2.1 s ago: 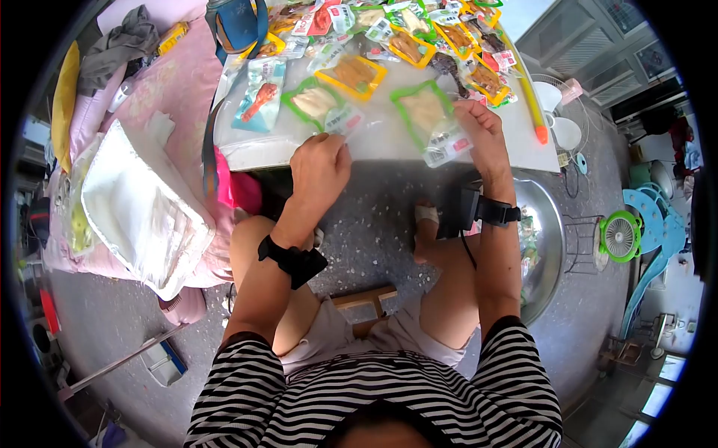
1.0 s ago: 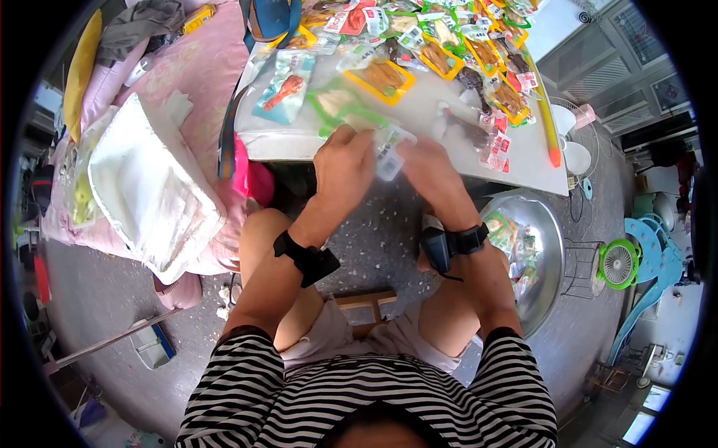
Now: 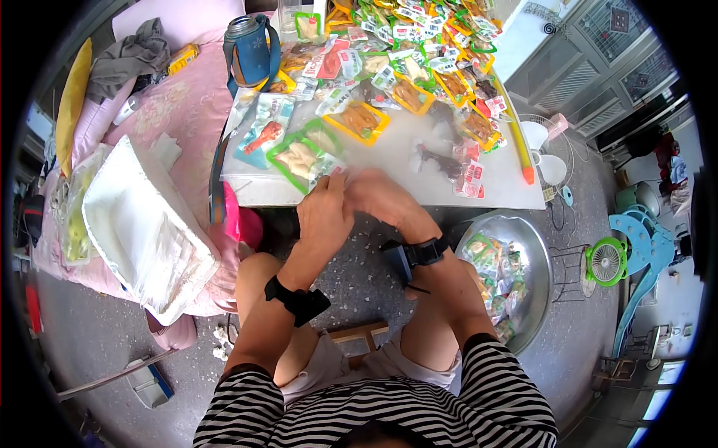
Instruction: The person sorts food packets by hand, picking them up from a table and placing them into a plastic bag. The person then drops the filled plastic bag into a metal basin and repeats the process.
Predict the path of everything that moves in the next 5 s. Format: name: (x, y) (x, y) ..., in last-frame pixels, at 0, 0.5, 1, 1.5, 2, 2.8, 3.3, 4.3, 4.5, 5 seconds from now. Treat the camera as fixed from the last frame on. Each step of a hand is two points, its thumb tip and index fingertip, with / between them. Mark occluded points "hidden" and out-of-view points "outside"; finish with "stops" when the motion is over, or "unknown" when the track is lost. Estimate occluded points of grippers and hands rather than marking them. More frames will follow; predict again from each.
green-edged food packet: (377, 65) (377, 65) (381, 64) (395, 167) (402, 194) (383, 172) (381, 182) (336, 150) (325, 143) (328, 148)
left hand: (342, 201)/(342, 177) (341, 205)/(337, 182) (341, 203)/(339, 181) (342, 194)/(343, 180) (346, 188)/(346, 177) (342, 188)/(337, 185) (353, 189)/(343, 179) (353, 200)/(351, 195) (354, 201)/(351, 196) (352, 210)/(346, 202)
right hand: (345, 184)/(335, 183) (349, 107)/(350, 93) (390, 83)/(409, 69) (408, 183)/(404, 181) (427, 200)/(422, 198) (401, 197)/(402, 189) (381, 197)/(377, 190) (360, 171)/(354, 180) (353, 177)/(350, 186) (381, 153)/(383, 159)

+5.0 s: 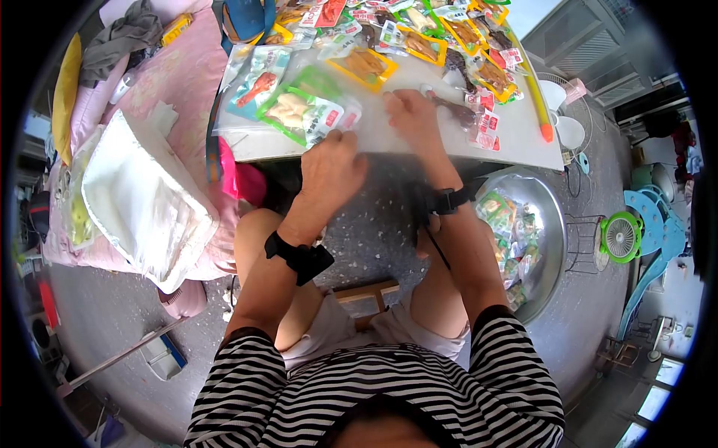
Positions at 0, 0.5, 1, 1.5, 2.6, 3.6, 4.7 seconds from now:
green-edged food packet: (298, 114) (316, 114) hidden hidden hidden hidden hidden
green-edged food packet: (326, 94) (345, 94) hidden hidden hidden hidden hidden
clear plastic bag: (313, 108) (333, 108) (478, 136) (511, 299) hidden hidden hidden
clear plastic bag: hidden hidden hidden hidden hidden (173, 227) (292, 111)
left hand: (355, 159)/(347, 150) (353, 149)/(356, 144) (372, 148)/(365, 136) (384, 155)/(381, 146) (271, 124)/(261, 126) (144, 218)/(145, 220) (359, 139)/(356, 132)
right hand: (385, 98)/(388, 104) (385, 104)/(380, 130) (501, 114)/(488, 121) (502, 303)/(502, 298) (377, 108)/(366, 108) (379, 128)/(371, 131) (379, 109)/(382, 128)

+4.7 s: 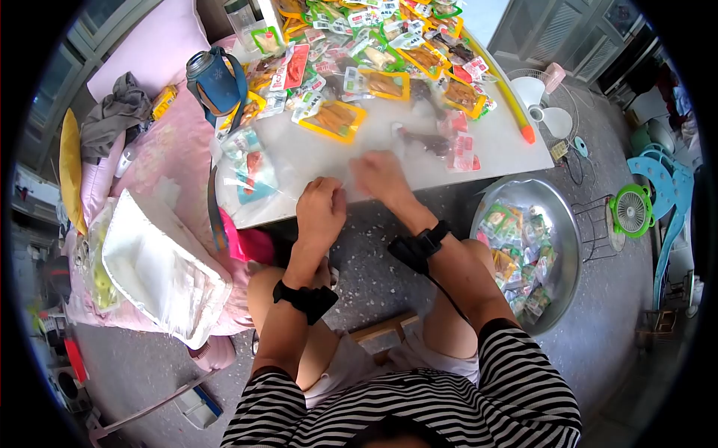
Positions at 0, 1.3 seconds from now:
clear plastic bag: (275, 179) (260, 176)
left hand: (340, 192)/(336, 187) (304, 191)/(303, 184)
right hand: (351, 162)/(359, 178) (347, 131)/(348, 120)

